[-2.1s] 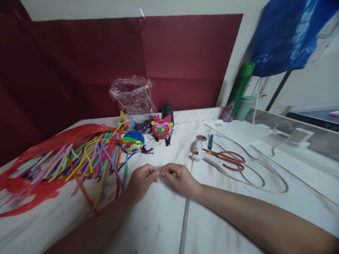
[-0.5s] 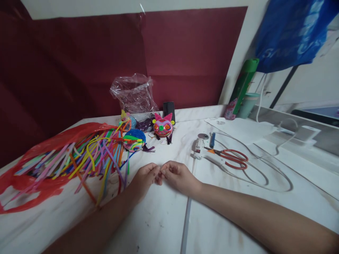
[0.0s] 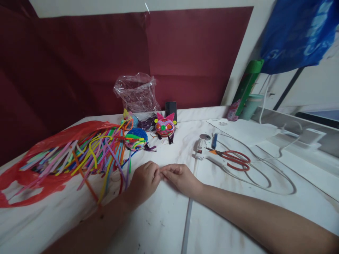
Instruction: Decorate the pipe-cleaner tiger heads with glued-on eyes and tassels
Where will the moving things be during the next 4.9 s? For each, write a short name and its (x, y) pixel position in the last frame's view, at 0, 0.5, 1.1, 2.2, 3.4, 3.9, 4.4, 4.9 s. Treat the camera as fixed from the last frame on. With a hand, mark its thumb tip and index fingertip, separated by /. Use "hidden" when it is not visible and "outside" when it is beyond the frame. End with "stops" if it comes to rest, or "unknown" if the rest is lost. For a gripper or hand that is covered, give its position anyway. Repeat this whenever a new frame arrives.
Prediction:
blue pipe-cleaner tiger head with red ears: (137, 138) (137, 138) (137, 138) (137, 138) (137, 138) (137, 138) (137, 138) (136, 145)
white hot glue gun with long glue stick: (201, 148) (201, 148) (201, 148) (201, 148) (213, 136) (229, 137) (232, 140) (232, 140)
left hand: (155, 171)/(158, 176) (150, 163)/(151, 162) (157, 167)/(158, 169) (161, 175)/(161, 183) (154, 166)/(156, 162) (146, 160)/(147, 157) (122, 145)/(117, 143) (128, 146)/(121, 142)
right hand: (161, 172)/(159, 176) (169, 175)/(156, 167) (165, 172)/(162, 156) (161, 179)/(162, 170) (225, 145)/(219, 139) (245, 144)/(238, 142) (176, 147)/(169, 137) (141, 135)/(140, 136)

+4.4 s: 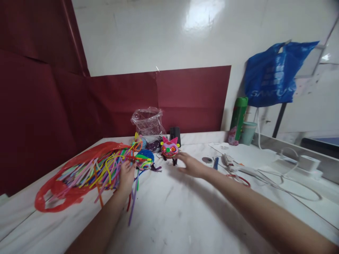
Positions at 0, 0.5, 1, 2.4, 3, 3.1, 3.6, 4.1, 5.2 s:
blue pipe-cleaner tiger head with red ears: (145, 159) (145, 164) (171, 188) (171, 185) (172, 182) (172, 182) (174, 181) (173, 184) hidden
left hand: (135, 163)/(130, 162) (140, 164)/(134, 161) (167, 186)/(164, 177) (166, 182)/(163, 175) (161, 178)/(163, 173) (164, 182)/(164, 174) (170, 191)/(164, 176) (166, 185)/(164, 175) unknown
right hand: (179, 167)/(173, 158) (151, 156)/(149, 156) (176, 171)/(179, 174) (177, 185)/(173, 172) (179, 179)/(175, 171) (179, 179)/(175, 172) (182, 170)/(180, 171) (181, 173)/(179, 170) (192, 156)/(189, 152)

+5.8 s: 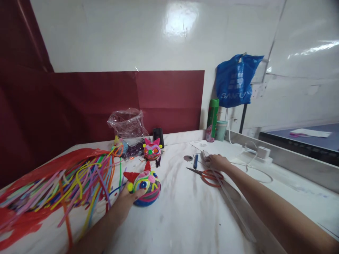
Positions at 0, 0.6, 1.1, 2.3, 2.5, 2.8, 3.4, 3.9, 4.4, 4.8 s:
blue pipe-cleaner tiger head with red ears: (146, 188) (140, 183) (136, 184) (141, 183) stops
white hot glue gun with long glue stick: (207, 158) (210, 151) (167, 190) (165, 196) stops
left hand: (143, 190)/(142, 178) (137, 182)/(134, 175) (135, 179)/(134, 175) (140, 177)/(138, 173) (140, 178)/(138, 172) (141, 177)/(138, 172) (141, 177)/(139, 172) (141, 176)/(141, 174) stops
right hand: (210, 163)/(209, 161) (214, 159)/(211, 157) (170, 200)/(168, 201) (169, 205)/(170, 207) (169, 206)/(169, 207) (169, 206)/(169, 207) (170, 206)/(170, 207) (170, 207)/(168, 206) (168, 207)/(168, 208) (169, 206)/(168, 205)

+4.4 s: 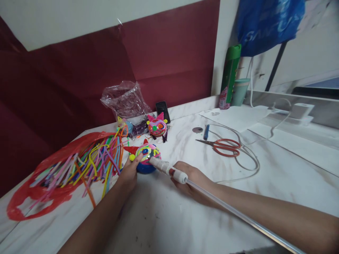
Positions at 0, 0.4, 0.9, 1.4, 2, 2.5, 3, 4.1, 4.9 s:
white hot glue gun with long glue stick: (169, 169) (170, 168) (169, 169) (173, 165) (212, 132) (212, 136) stops
right hand: (175, 180)/(174, 181) (175, 179)/(174, 178) (175, 179)/(174, 181) (177, 175)/(178, 177) (216, 139)/(219, 137) (163, 151)/(164, 142) (145, 157)/(149, 148) (149, 160)/(150, 149) (152, 161)/(152, 150)

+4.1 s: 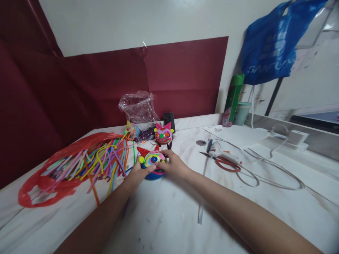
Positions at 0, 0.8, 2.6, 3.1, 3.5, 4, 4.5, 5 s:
right hand: (157, 164)/(158, 154) (159, 166)/(159, 155) (158, 164)/(160, 155) (160, 161)/(158, 154) (158, 166)/(159, 155) (158, 166)/(159, 155) (167, 152)/(165, 157) (166, 156)/(170, 160)

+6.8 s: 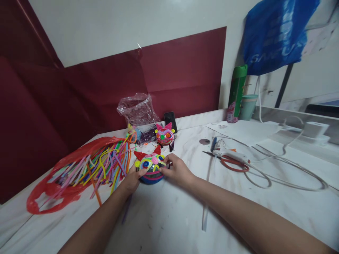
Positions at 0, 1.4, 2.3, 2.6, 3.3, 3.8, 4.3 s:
blue pipe-cleaner tiger head with red ears: (151, 169) (145, 164) (140, 160) (140, 160) (142, 161) stops
left hand: (146, 169)/(147, 159) (139, 164)/(139, 155) (133, 159)/(135, 157) (134, 159)/(135, 155) (135, 160)/(137, 156) (137, 161)/(138, 153) (137, 162)/(139, 154)
right hand: (161, 169)/(165, 165) (169, 158)/(174, 165) (166, 168)/(168, 169) (166, 169)/(167, 171) (165, 173)/(165, 175) stops

